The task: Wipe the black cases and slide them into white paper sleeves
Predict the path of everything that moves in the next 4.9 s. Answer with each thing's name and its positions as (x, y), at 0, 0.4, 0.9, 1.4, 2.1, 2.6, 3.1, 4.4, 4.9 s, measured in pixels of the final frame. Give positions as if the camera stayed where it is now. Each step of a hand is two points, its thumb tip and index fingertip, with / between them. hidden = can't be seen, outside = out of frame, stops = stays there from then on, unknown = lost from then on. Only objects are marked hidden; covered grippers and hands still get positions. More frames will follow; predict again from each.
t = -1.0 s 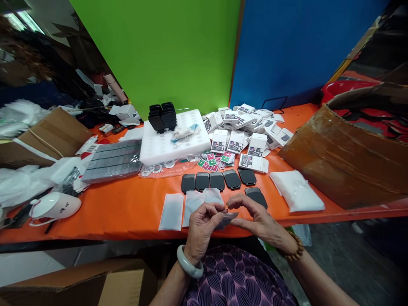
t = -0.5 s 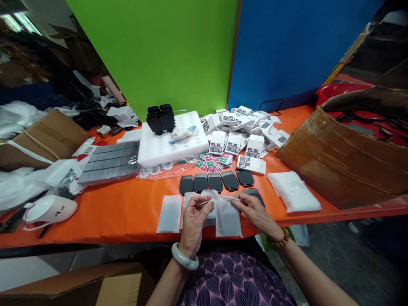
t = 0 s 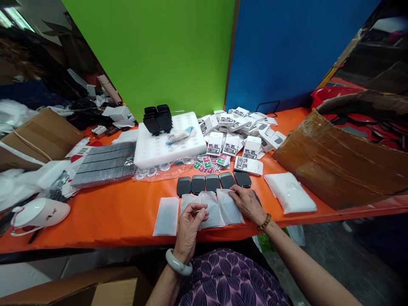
white paper sleeve with black case inside: (230, 207) (236, 200) stops
white paper sleeve: hidden hidden hidden hidden hidden (299, 185) (228, 205) (238, 249) (232, 226)
left hand: (206, 208)/(205, 209) (208, 207)/(207, 208) (217, 207)/(214, 209) (218, 208)/(215, 210) (227, 207)/(224, 210) (230, 208)/(226, 211) (227, 202)/(230, 203) (234, 223)/(228, 228) (230, 225)/(232, 230)
right hand: (231, 192)/(230, 196) (269, 185)/(266, 187) (294, 186)/(291, 186) (302, 187)/(300, 188) (294, 186)/(292, 187) (307, 187)/(307, 189) (238, 218)/(236, 219) (239, 219)/(242, 223) (255, 206)/(256, 197)

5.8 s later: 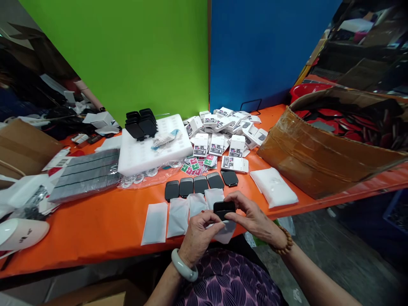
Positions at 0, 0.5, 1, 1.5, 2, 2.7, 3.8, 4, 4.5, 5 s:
white paper sleeve: (224, 231) (227, 220) (240, 202) stops
white paper sleeve: hidden hidden hidden hidden hidden hidden (214, 197) (197, 200) (175, 214) (164, 224)
white paper sleeve: hidden hidden hidden hidden hidden hidden hidden hidden (185, 200) (196, 193)
left hand: (224, 224)/(223, 229) (222, 218)/(222, 223) (208, 210)/(208, 209) (212, 208)/(212, 208) (216, 209)/(215, 209) (220, 208)/(219, 209) (218, 195)/(223, 198) (201, 199)/(204, 203) (166, 201)/(178, 203) (158, 213)/(165, 220)
right hand: (227, 214)/(226, 205) (223, 228)/(220, 208) (240, 188)/(243, 194) (274, 180)/(272, 182) (276, 180)/(275, 182) (279, 178)/(275, 179) (233, 202)/(230, 204) (211, 197)/(211, 190) (175, 199)/(178, 204) (184, 187)/(191, 183)

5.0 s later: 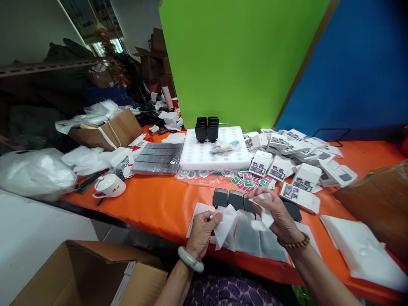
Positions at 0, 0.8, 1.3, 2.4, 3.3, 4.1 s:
white paper sleeve: (224, 225) (215, 238) (213, 229) (212, 217) (231, 236) (232, 249)
white paper sleeve: (265, 210) (245, 262) (247, 224) (245, 212) (268, 250) (272, 260)
black case: (220, 198) (220, 198) (220, 198) (221, 193) (235, 214) (235, 217)
left hand: (223, 213)/(222, 222) (217, 215)/(217, 226) (215, 227)/(212, 233) (213, 224)/(215, 226) (231, 226)/(228, 230) (235, 228)/(226, 229)
right hand: (254, 199)/(258, 197) (223, 224)/(234, 235) (224, 207)/(227, 204) (223, 194)/(224, 191) (236, 217)/(239, 213) (242, 221)/(235, 212)

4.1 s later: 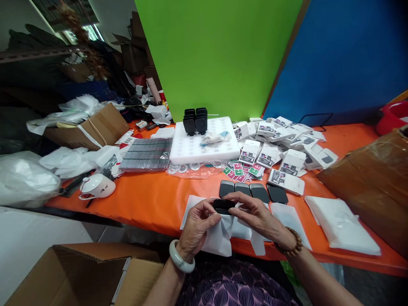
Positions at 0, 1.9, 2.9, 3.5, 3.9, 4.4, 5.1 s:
white paper sleeve: (218, 236) (196, 189) (199, 184) stops
white paper sleeve: (258, 242) (243, 230) (230, 220) (230, 229) (231, 226) (218, 227) (218, 222)
left hand: (222, 216)/(215, 218) (198, 182)/(194, 187) (230, 211)/(226, 217) (226, 208)/(224, 214) (223, 204)/(226, 211) (221, 215)/(217, 220) (215, 220)/(219, 222)
right hand: (230, 210)/(223, 202) (234, 196)/(234, 198) (229, 202)/(231, 195) (231, 208)/(231, 211) (232, 206)/(236, 219) (227, 206)/(231, 209) (227, 196)/(223, 180)

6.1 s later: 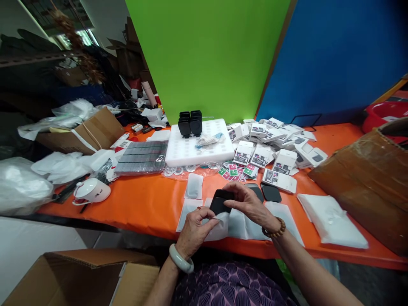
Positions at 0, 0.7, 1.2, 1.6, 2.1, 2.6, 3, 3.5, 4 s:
white paper sleeve: (218, 226) (221, 217) (219, 216) (217, 205) (213, 186) stops
white paper sleeve: hidden hidden hidden hidden hidden hidden hidden (326, 208) (262, 199)
left hand: (218, 220)/(217, 224) (221, 215)/(217, 220) (221, 216)/(217, 209) (218, 203)/(214, 204) (211, 187)/(209, 182) (217, 190)/(209, 182) (234, 203)/(227, 195) (241, 210)/(235, 200) (267, 212)/(260, 203)
right hand: (224, 202)/(225, 191) (224, 227)/(221, 208) (223, 198)/(223, 204) (245, 188)/(243, 189) (303, 208)/(300, 207) (338, 215)/(332, 216) (337, 211)/(331, 208) (339, 212)/(338, 215) (277, 209)/(274, 212)

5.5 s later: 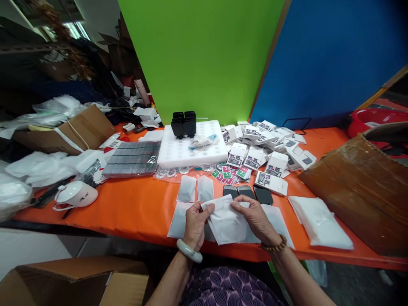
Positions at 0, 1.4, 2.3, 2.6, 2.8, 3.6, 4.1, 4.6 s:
black case: (230, 191) (230, 191) (230, 191) (230, 191) (230, 191) (230, 195) (233, 194) (236, 211)
white paper sleeve: (224, 221) (223, 221) (228, 229) (226, 229) (222, 231) (221, 229) (223, 228) (228, 235)
white paper sleeve: (237, 218) (262, 230) (255, 245) (252, 215) (253, 209) (249, 203) (254, 205) (257, 227)
left hand: (216, 204)/(213, 206) (221, 207)/(212, 214) (231, 213)/(227, 221) (224, 220)/(223, 225) (222, 222)/(223, 227) (221, 222)/(222, 226) (223, 221)/(225, 224) (232, 225)/(233, 230)
right hand: (231, 204)/(235, 207) (249, 201)/(252, 202) (237, 218)/(243, 231) (240, 210)/(241, 205) (238, 198)/(237, 193) (234, 196)/(232, 188) (238, 192)/(239, 186) (239, 208)/(240, 205)

